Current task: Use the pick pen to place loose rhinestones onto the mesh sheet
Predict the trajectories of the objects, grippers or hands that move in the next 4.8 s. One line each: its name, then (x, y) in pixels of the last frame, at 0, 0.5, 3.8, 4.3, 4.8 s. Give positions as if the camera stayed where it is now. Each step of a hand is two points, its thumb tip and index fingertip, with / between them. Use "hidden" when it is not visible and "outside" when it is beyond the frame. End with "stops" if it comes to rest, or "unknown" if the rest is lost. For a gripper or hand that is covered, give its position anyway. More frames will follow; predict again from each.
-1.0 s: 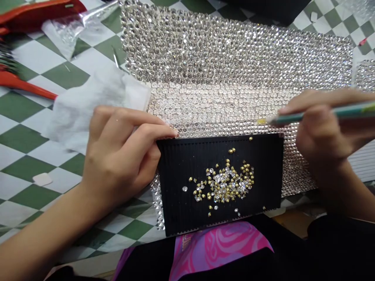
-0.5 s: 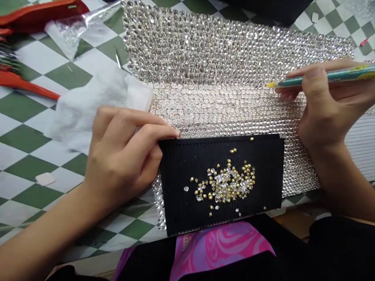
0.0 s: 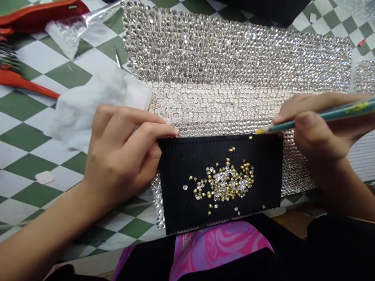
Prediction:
green pick pen with yellow tip: (329, 95) (324, 117) (338, 109) (337, 109) (346, 122)

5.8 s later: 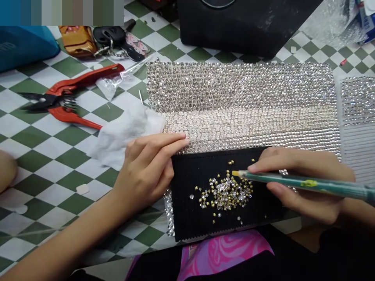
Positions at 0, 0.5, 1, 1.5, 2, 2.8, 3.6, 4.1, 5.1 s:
green pick pen with yellow tip: (308, 184) (293, 196) (299, 151) (305, 110) (303, 195) (314, 115) (313, 130) (313, 142) (307, 184)
right hand: (267, 181)/(251, 177) (254, 188)/(237, 192) unknown

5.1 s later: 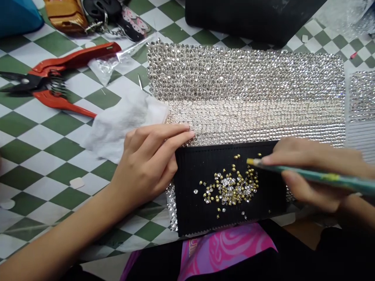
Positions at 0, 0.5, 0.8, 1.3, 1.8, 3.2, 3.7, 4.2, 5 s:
green pick pen with yellow tip: (322, 178) (306, 207) (322, 186) (311, 107) (330, 183) hidden (306, 111) (313, 147) (324, 207)
right hand: (279, 162)/(264, 164) (262, 191)/(247, 188) (275, 169)/(258, 165) (266, 105)/(258, 98) (287, 165)/(273, 164) unknown

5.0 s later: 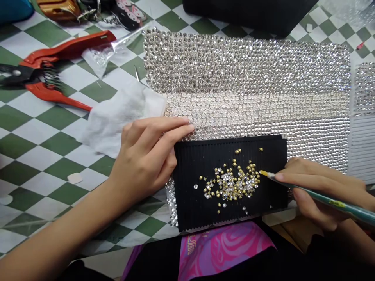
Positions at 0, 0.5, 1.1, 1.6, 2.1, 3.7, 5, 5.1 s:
green pick pen with yellow tip: (328, 201) (319, 98) (317, 100) (317, 206) (324, 116) (322, 126) (315, 198) (306, 204)
right hand: (295, 184)/(277, 176) (264, 98)/(255, 89) (270, 105)/(261, 94) (274, 185)/(253, 188) (277, 115)/(266, 107) (277, 119)/(264, 107) (269, 174)/(251, 174) (260, 185)/(243, 189)

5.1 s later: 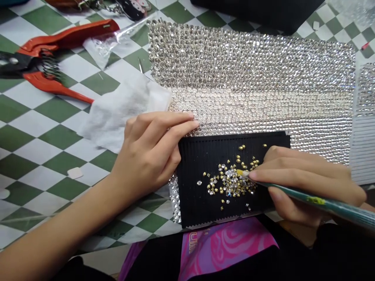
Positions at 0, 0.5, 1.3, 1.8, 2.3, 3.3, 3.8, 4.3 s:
green pick pen with yellow tip: (313, 201) (306, 199) (313, 84) (306, 84) (302, 85) (322, 97) (305, 200) (318, 97)
right hand: (265, 182)/(249, 185) (262, 181)/(246, 185) (259, 83)/(248, 86) (255, 83)/(245, 91) (253, 86)/(244, 92) (268, 112)/(253, 91) (260, 182)/(244, 182) (266, 95)/(251, 94)

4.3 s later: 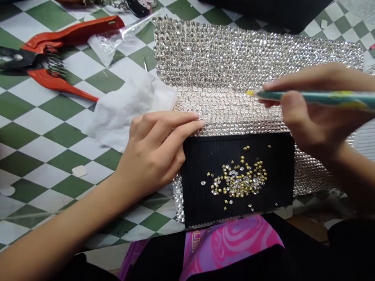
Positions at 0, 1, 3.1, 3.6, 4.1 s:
green pick pen with yellow tip: (328, 98) (323, 194) hidden (298, 88) (335, 150)
right hand: (273, 96)/(257, 94) (277, 173)/(259, 179) unknown

